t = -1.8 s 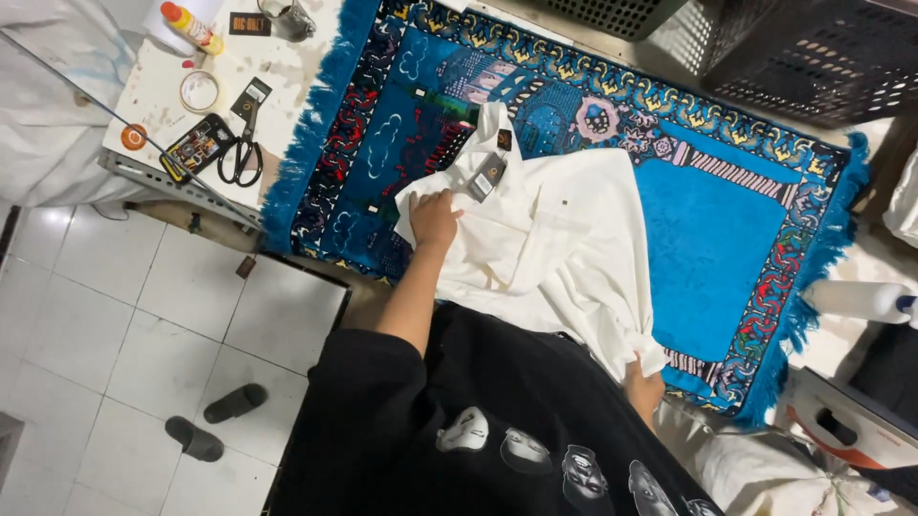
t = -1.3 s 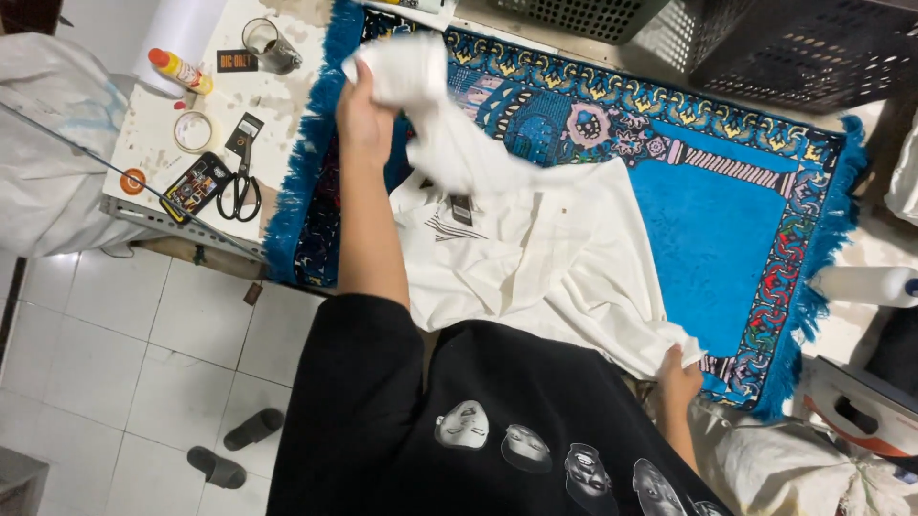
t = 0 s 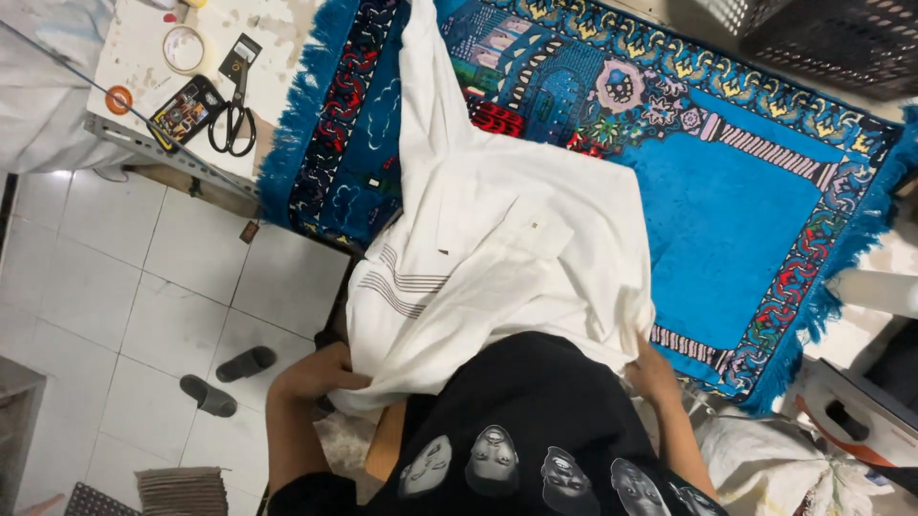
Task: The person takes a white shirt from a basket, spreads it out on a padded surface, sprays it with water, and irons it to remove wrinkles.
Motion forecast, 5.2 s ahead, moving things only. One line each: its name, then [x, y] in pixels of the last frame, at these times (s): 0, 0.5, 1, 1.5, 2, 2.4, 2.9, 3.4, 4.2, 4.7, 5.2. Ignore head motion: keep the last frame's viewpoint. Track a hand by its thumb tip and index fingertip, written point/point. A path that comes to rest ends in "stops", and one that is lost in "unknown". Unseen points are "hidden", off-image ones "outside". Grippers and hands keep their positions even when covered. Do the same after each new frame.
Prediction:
white long-sleeved shirt: [502, 251] [480, 286] [593, 130] [605, 124] [591, 167] [588, 159] [671, 54] [556, 146] [514, 146] [507, 168] [495, 129]
left hand: [381, 378]/[384, 384] [374, 431]/[402, 405] [414, 16]/outside [429, 176]/[430, 159] [398, 209]/[382, 225] [404, 173]/[397, 168] [328, 26]/[333, 52] [289, 205]/[291, 189] [308, 290]/[310, 318] [325, 264]/[318, 283] [318, 257]/[323, 277]
right hand: [625, 364]/[634, 328] [616, 370]/[627, 386] [821, 246]/[802, 233] [667, 254]/[681, 256] [692, 328]/[698, 336] [686, 273]/[676, 297] outside [692, 313]/[695, 305] [616, 15]/outside [537, 80]/[542, 75] outside

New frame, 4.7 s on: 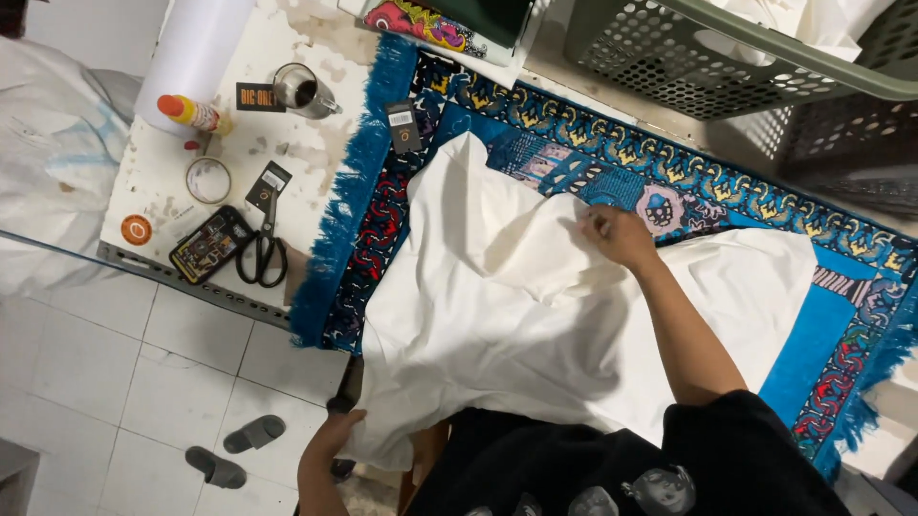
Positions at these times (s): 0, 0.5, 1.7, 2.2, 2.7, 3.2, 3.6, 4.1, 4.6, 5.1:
white long-sleeved shirt: [552, 308] [549, 290] [628, 274] [609, 277] [611, 278] [637, 295] [677, 269] [636, 276] [634, 291] [626, 303]
left hand: [365, 408]/[354, 417] [359, 405]/[361, 417] [415, 364]/[401, 359] [377, 291]/[373, 287] [446, 387]/[420, 385] [411, 366]/[399, 350] [408, 247]/[378, 220] [427, 326]/[422, 332] [429, 388]/[420, 356] [401, 506]/[389, 473]
right hand: [582, 225]/[585, 215] [684, 71]/[675, 73] [773, 385]/[801, 389] [779, 435]/[774, 436] [742, 463]/[743, 465] [793, 468]/[776, 449] outside [763, 447]/[776, 457] [759, 461]/[755, 474] [758, 471]/[756, 483]

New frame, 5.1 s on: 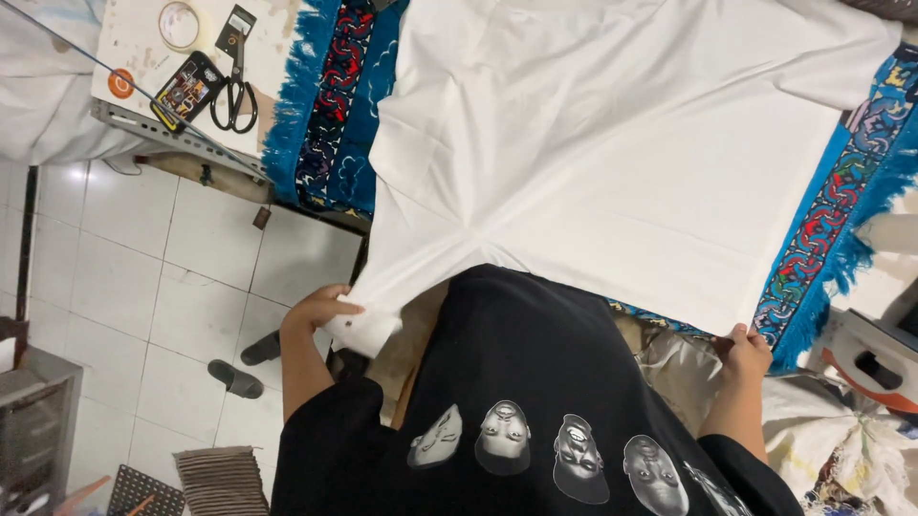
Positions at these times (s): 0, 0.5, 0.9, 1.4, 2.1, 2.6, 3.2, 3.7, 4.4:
white long-sleeved shirt: [602, 143] [621, 138] [603, 109] [542, 67] [558, 68] [605, 127] [620, 111] stops
left hand: [364, 310]/[358, 295] [361, 187]/[358, 206] [404, 141]/[390, 140] [388, 125]/[393, 135] [369, 116]/[367, 118] [377, 122]/[368, 118] [546, 73]/[548, 33] [513, 4]/outside [584, 18]/outside
right hand: [742, 320]/[738, 331] [741, 318]/[761, 321] [553, 105]/[556, 96] outside [555, 88]/[569, 60] [740, 272]/[767, 267] [741, 173]/[772, 159] [777, 182]/[811, 172] [786, 102]/[821, 77]

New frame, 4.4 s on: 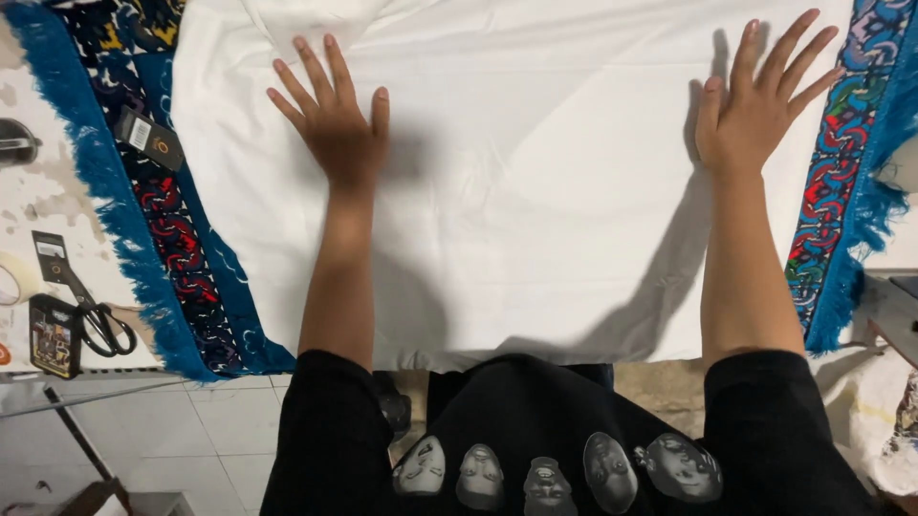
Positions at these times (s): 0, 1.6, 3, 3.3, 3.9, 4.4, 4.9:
white long-sleeved shirt: [502, 165] [507, 181] [484, 217] [486, 230] stops
white spray bottle: hidden [810, 372] [427, 511] [530, 508] [545, 494] outside [597, 482]
left hand: [394, 98]/[342, 51] [320, 379]/[326, 377] [255, 311]/[227, 306] [306, 350]/[255, 336] [278, 354]/[274, 345] [275, 346]/[278, 341] [270, 355]/[276, 348]
right hand: [711, 83]/[750, 29] outside/[893, 384] [422, 468]/[435, 463] [548, 468]/[547, 472] [588, 485]/[564, 453] [402, 488]/[402, 470] [664, 488]/[634, 447]

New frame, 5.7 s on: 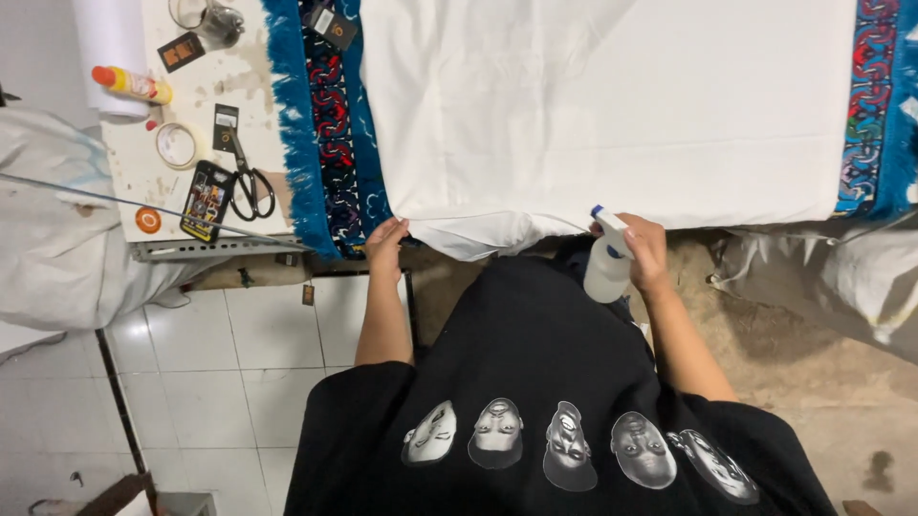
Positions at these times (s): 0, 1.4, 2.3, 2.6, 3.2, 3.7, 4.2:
white long-sleeved shirt: [602, 100] [585, 85] stops
white spray bottle: [608, 261] [831, 189] outside outside stops
white and orange iron: outside outside outside outside outside [877, 216] [734, 180]
left hand: [408, 221]/[398, 219] [496, 206]/[458, 187] [572, 237]/[573, 201] [580, 231]/[580, 202] [575, 232]/[584, 221] [580, 203]/[577, 179] [482, 167]/[460, 141]
right hand: [618, 232]/[596, 236] [917, 139]/[874, 152] outside outside outside outside [750, 155]/[762, 158]

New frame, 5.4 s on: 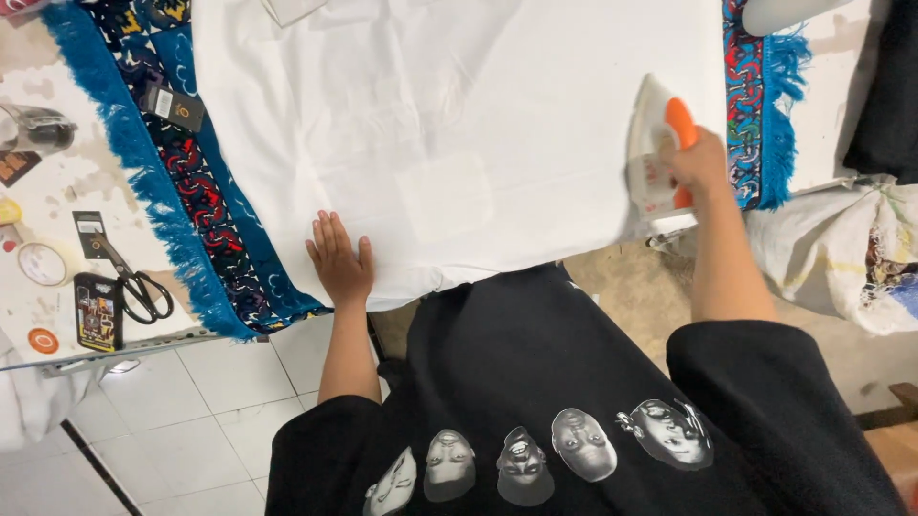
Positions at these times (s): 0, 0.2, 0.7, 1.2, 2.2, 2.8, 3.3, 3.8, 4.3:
white and orange iron: [663, 158] [557, 196] [657, 181] [587, 213] [567, 222] [652, 146] [581, 138] [644, 117] [493, 140]
left hand: [363, 239]/[333, 215] [364, 239]/[333, 216] [521, 228]/[513, 188] [520, 230]/[511, 190] [510, 234]/[495, 194] [507, 232]/[495, 193] [475, 182]/[448, 149] [474, 181]/[447, 149] [448, 164]/[424, 130]
right hand: [661, 147]/[668, 149] [560, 209]/[566, 194] [661, 187]/[675, 182] [590, 229]/[598, 219] [576, 244]/[580, 233] [659, 149]/[660, 145] [583, 147]/[593, 142] [651, 119]/[649, 112] [499, 152]/[503, 143]

